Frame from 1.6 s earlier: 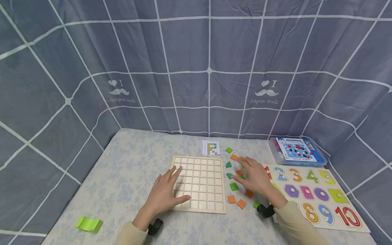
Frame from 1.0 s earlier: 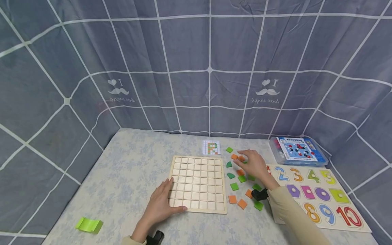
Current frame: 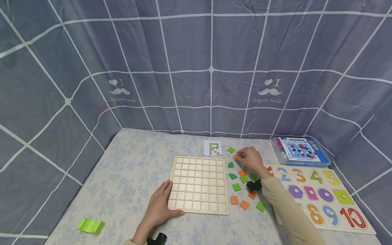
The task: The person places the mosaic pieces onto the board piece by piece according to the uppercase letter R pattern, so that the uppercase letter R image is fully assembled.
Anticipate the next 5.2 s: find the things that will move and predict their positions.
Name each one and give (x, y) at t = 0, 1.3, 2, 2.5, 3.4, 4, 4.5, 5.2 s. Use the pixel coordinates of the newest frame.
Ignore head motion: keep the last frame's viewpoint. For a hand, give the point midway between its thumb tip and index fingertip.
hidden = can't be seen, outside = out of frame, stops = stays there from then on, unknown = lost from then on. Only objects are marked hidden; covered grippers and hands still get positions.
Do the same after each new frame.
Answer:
orange square mosaic tile: (236, 157) (236, 156) (215, 156) (198, 161) (192, 166) stops
right hand: (235, 156) (234, 157) (212, 157) (195, 163) (189, 166) (190, 167) (190, 167) (204, 153)

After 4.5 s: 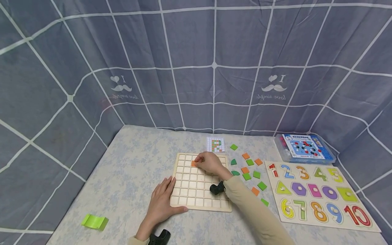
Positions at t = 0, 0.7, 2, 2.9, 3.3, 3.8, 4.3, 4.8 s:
green square mosaic tile: (233, 147) (233, 147) (234, 147) (233, 147) (232, 147) (222, 150) (199, 163) (193, 168)
right hand: (192, 164) (207, 150) (231, 146) (232, 148) (232, 149) (221, 151) (199, 163) (191, 168)

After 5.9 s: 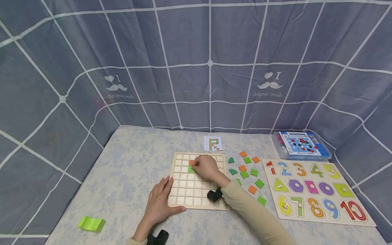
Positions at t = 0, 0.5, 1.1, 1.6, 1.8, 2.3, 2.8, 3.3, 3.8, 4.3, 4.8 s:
orange square mosaic tile: (243, 154) (243, 154) (243, 154) (243, 154) (243, 154) (243, 154) (243, 154) (242, 155) (242, 155) (242, 154) (228, 156)
right hand: (189, 168) (190, 169) (190, 170) (201, 159) (209, 152) (228, 145) (238, 148) (241, 153) (241, 155) (240, 154) (225, 156)

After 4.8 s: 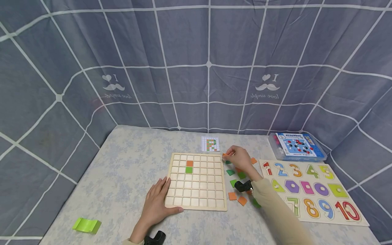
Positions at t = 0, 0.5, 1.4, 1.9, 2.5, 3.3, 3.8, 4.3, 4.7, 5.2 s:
orange square mosaic tile: (226, 157) (199, 167) (188, 177) stops
right hand: (223, 157) (197, 167) (187, 176) (187, 177) (193, 171) (229, 157) (237, 156) (241, 157) stops

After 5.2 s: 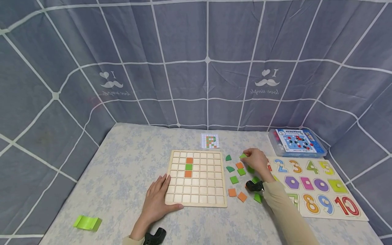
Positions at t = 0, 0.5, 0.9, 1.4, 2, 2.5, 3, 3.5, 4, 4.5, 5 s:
green square mosaic tile: (243, 157) (242, 156) (228, 156) (200, 169) (187, 181) stops
right hand: (241, 156) (239, 156) (227, 158) (200, 170) (186, 181) (185, 181) (186, 182) (190, 175) (215, 158) (233, 157) (236, 161)

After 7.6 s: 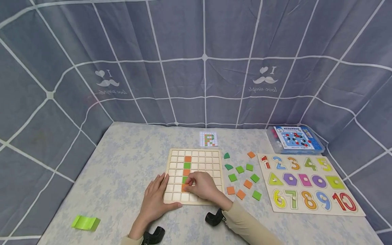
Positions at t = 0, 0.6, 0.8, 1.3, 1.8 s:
right hand: (183, 188) (184, 189) (184, 189) (186, 187) (211, 171)

